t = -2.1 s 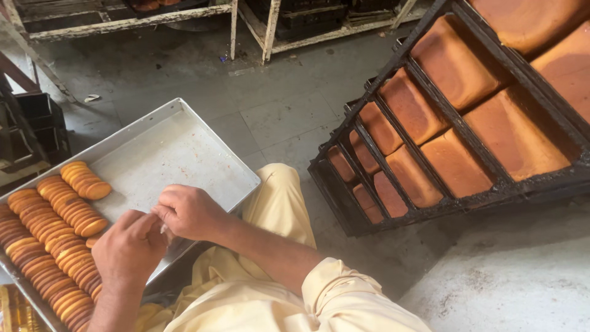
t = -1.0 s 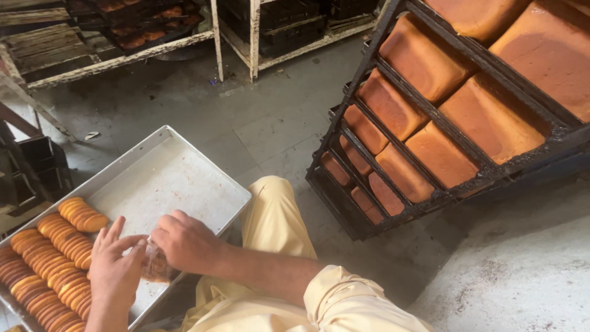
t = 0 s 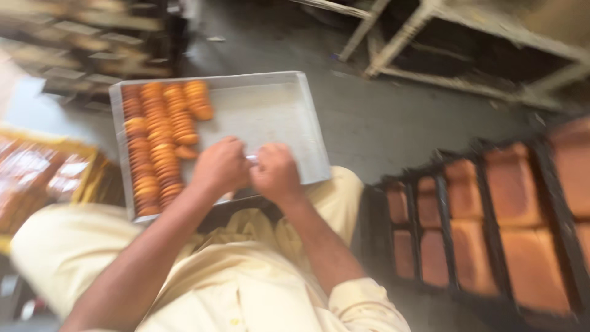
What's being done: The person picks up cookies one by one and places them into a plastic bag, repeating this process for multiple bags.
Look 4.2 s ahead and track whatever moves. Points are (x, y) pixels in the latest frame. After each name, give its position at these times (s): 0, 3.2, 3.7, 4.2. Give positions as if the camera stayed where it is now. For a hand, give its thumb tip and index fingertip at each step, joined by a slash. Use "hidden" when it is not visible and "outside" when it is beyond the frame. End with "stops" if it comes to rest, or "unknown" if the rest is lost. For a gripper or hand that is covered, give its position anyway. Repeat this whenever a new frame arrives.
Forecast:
filled clear bag of cookies: (251, 162) (87, 180) stops
left hand: (247, 162)/(237, 159) outside outside outside

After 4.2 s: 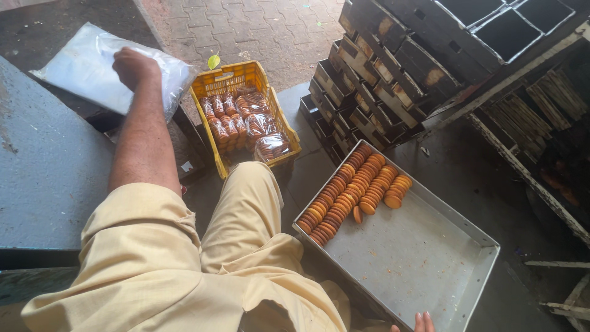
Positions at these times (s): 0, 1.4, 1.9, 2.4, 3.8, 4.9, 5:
pack of empty plastic bags: (112, 71) hidden (424, 273) (424, 269) stops
single clear plastic bag: hidden hidden hidden (385, 240) (373, 243) (409, 202) (380, 222)
right hand: (408, 318)/(430, 312) (424, 253)/(398, 227) (446, 305)/(448, 285) (404, 274)/(430, 263) (361, 256)/(372, 244) (427, 269)/(439, 269) (414, 262)/(420, 261)

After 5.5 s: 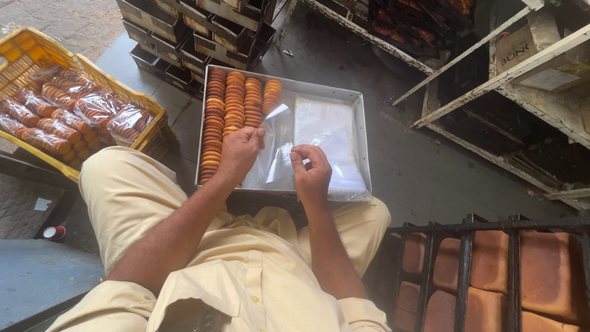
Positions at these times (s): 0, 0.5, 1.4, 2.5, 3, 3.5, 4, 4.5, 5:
single clear plastic bag: (275, 146) (276, 154) (275, 144) (289, 149) (221, 118) (205, 100) (219, 104) (236, 112) (270, 117)
short stack of golden cookies: (271, 96) (271, 96) (271, 96) (271, 96) (271, 96) (264, 95) (267, 113) (267, 148) (280, 148)
left hand: (263, 131)/(264, 142) (270, 137)/(266, 148) (257, 128)/(248, 126) (277, 183)/(281, 167) (194, 103)/(195, 102) (169, 89)/(168, 90) (186, 87)/(188, 88) (207, 88)/(208, 85) (262, 110)/(261, 100)
right hand: (293, 151)/(293, 149) (289, 151)/(291, 150) (299, 152)/(302, 151) (274, 144)/(274, 123) (272, 109)/(275, 84) (263, 113)/(267, 81) (266, 127)/(269, 91) (264, 158)/(276, 124) (293, 161)/(277, 132)

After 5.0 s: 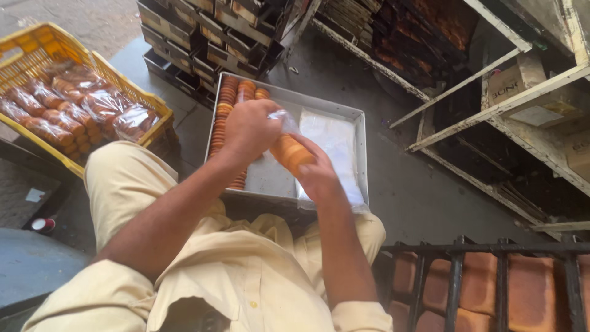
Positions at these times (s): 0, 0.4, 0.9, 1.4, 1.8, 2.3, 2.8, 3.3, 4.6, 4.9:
single clear plastic bag: (284, 124) (261, 134) (283, 150) (285, 158) (268, 148) (241, 123) (255, 122) (261, 125) (289, 155) (263, 122)
short stack of golden cookies: (292, 154) (266, 145) (272, 157) (284, 162) (261, 154) (226, 143) (238, 145) (240, 147) hidden (248, 147)
single round cookie: hidden hidden hidden hidden hidden (254, 153) (254, 155) (305, 133) hidden (303, 127)
left hand: (278, 116)/(277, 107) (304, 158)/(302, 159) (312, 117)/(311, 118) (298, 127)/(298, 123) (272, 127)/(277, 121) (226, 103)/(229, 94) (240, 101)/(246, 94) (246, 110)/(252, 107) (285, 134)/(283, 130) (240, 100)/(246, 90)
right hand: (304, 167)/(290, 139) (268, 166)/(275, 148) (258, 152)/(256, 137) (272, 153)/(268, 141) (279, 154)/(268, 147) (256, 143)/(264, 130) (252, 137)/(263, 131) (298, 141)/(311, 125) (279, 156)/(274, 146) (299, 126)/(297, 119)

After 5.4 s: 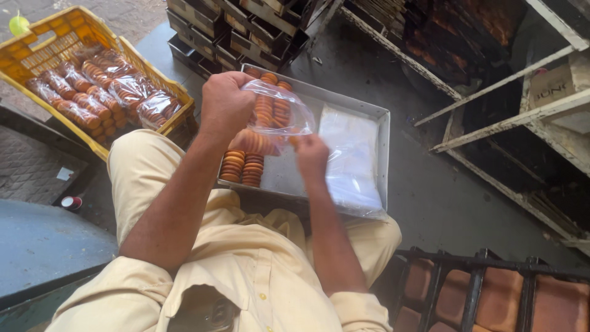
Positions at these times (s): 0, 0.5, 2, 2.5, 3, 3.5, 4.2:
single clear plastic bag: (275, 118) (290, 140) (276, 146) (261, 101) (246, 95) (259, 97) (270, 110)
short stack of golden cookies: (254, 142) hidden (263, 140) (254, 127) (248, 123) (251, 124) (264, 136)
stack of orange-brown cookies: (280, 113) (280, 113) (280, 113) (275, 110) (272, 108) (274, 110) (285, 145)
left hand: (252, 91)/(262, 83) (293, 114)/(289, 112) (322, 156)/(321, 155) (245, 76)/(250, 77) (226, 59)/(227, 61) (247, 69)/(249, 69) (260, 76)/(262, 80)
right hand: (300, 133)/(300, 134) (291, 141)/(295, 139) (285, 147)/(282, 140) (303, 106)/(310, 84) (269, 114)/(275, 91) (263, 118)/(277, 91) (281, 153)/(294, 125)

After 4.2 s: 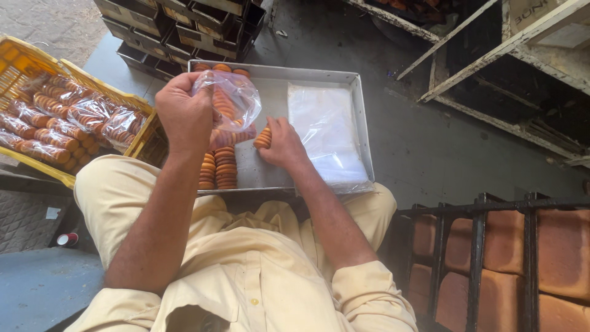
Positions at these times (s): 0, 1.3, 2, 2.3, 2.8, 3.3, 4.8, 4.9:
single clear plastic bag: (230, 108) (225, 111) (229, 111) (239, 123) (284, 125) (282, 120) (207, 36) (207, 32)
short stack of golden cookies: (230, 136) (225, 139) (227, 141) (238, 145) (278, 143) (277, 140) (202, 63) (204, 60)
stack of orange-brown cookies: (264, 138) (268, 140) (280, 111) (247, 110) (282, 121) (283, 115) (206, 36) (208, 32)
left hand: (209, 74)/(213, 78) (206, 78)/(210, 79) (215, 83)/(218, 84) (234, 91)/(232, 87) (265, 125)/(276, 109) (257, 135)/(258, 130) (202, 10)/(209, 5) outside
right hand: (261, 148)/(268, 115) (268, 155)/(269, 125) (282, 125)/(275, 107) (241, 124)/(243, 112) (283, 124)/(294, 112) (287, 121)/(303, 109) outside outside

